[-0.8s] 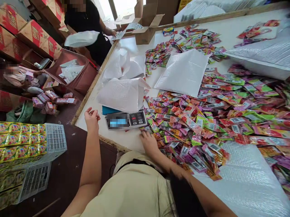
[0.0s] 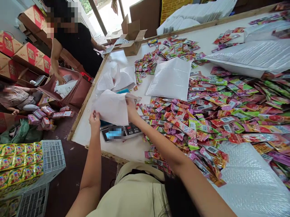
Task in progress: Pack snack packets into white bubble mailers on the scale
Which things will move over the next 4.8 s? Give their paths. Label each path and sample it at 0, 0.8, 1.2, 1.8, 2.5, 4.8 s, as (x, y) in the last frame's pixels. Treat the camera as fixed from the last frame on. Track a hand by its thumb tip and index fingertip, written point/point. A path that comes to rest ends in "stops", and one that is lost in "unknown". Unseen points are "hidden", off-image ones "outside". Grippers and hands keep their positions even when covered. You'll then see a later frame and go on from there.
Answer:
white bubble mailer: (112, 108) (104, 87) stops
white bubble mailer: (170, 79) (170, 79) (170, 79) (170, 79) (170, 79) (174, 62)
red snack packet: hidden hidden hidden (124, 106) (168, 120) hidden
left hand: (98, 110)/(95, 110) (90, 116)/(86, 116) (90, 116)/(85, 116) (96, 117)/(89, 116) (95, 118)/(88, 116) (148, 106)/(151, 107)
right hand: (123, 110)/(118, 106) (193, 132)/(196, 131) (190, 128)/(191, 127) (128, 113)/(123, 111) (175, 123)/(175, 123) (169, 61)/(175, 53)

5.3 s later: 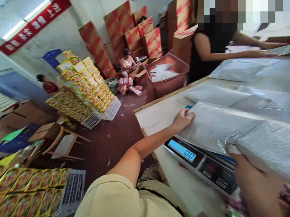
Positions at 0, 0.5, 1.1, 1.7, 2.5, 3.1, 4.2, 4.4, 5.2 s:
white bubble mailer: (236, 130) (215, 142) (225, 142) (216, 125) (212, 124) stops
bunch of snack packets: hidden hidden hidden (264, 141) (289, 167) outside hidden hidden hidden
left hand: (193, 114)/(191, 111) (182, 111)/(182, 106) (212, 132)/(203, 112) (205, 126)/(200, 113) (168, 127)/(164, 119) (160, 140)/(156, 132) (160, 143)/(159, 135) stops

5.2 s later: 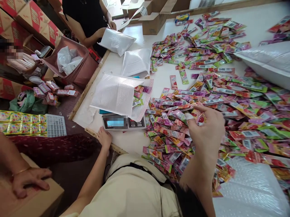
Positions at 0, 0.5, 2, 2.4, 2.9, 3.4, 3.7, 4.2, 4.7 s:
white bubble mailer: (116, 95) (116, 95) (116, 95) (116, 95) (113, 78) (111, 67) stops
white bubble mailer: hidden hidden hidden hidden hidden outside outside (218, 136) (93, 88)
green and pink snack packet: hidden (138, 98) (186, 111) (190, 119) hidden hidden hidden hidden hidden
left hand: (106, 132)/(103, 126) (105, 133)/(99, 126) (105, 132)/(99, 126) (105, 126)/(94, 120) unknown
right hand: (188, 114)/(191, 107) (144, 104)/(138, 97) (196, 115)/(197, 114) (204, 115)/(212, 108) (219, 124)/(216, 117) outside outside unknown

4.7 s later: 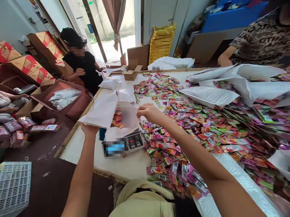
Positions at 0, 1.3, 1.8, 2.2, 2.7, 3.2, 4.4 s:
white bubble mailer: (109, 115) (123, 121) stops
orange and pink snack packet: hidden (137, 124) (142, 122) (185, 130) hidden hidden hidden
right hand: (143, 113)/(138, 119) (137, 129)/(134, 120) (146, 128)/(144, 128) (187, 135)/(184, 128) (142, 125)/(138, 119) (134, 123)/(131, 120) (167, 131)/(165, 127)

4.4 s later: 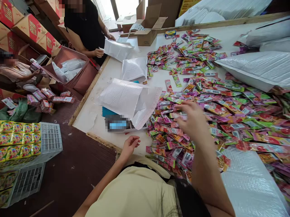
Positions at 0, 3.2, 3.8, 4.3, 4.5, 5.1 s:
white bubble mailer: hidden (117, 98) (121, 100) (122, 95) stops
left hand: (140, 139)/(139, 138) (102, 98)/(102, 95) (113, 104)/(105, 94) (133, 104)/(118, 87) (128, 105)/(117, 88) (126, 105)/(118, 89)
right hand: (177, 115)/(175, 110) (147, 100)/(141, 103) (142, 107)/(141, 107) (137, 97)/(131, 91) (134, 107)/(131, 97) (143, 106)/(139, 103)

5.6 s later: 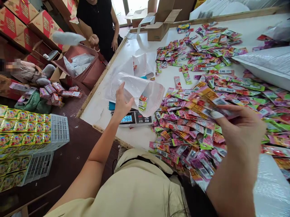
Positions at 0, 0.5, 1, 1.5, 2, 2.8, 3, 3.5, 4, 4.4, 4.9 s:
green snack packet: hidden hidden (143, 101) (148, 97) (201, 119) hidden hidden hidden hidden hidden hidden
dark pink snack packet: hidden hidden hidden hidden hidden (144, 104) (159, 104) (183, 110) hidden hidden hidden
left hand: (133, 98)/(126, 82) (116, 99)/(104, 85) (144, 143)/(146, 136) (145, 139)/(148, 136) (146, 140)/(149, 137) (144, 141)/(146, 137) (145, 141)/(148, 137) (146, 141)/(148, 138) (145, 140)/(147, 137) (145, 140)/(148, 136) (148, 141)/(150, 138)
right hand: (210, 113)/(214, 105) (161, 110)/(158, 104) (145, 102)/(141, 102) (154, 104)/(151, 99) (204, 125)/(204, 119) (148, 105)/(144, 103) (167, 107)/(163, 105) (194, 115)/(190, 112) (143, 106)/(142, 99) (152, 108)/(150, 105) unknown

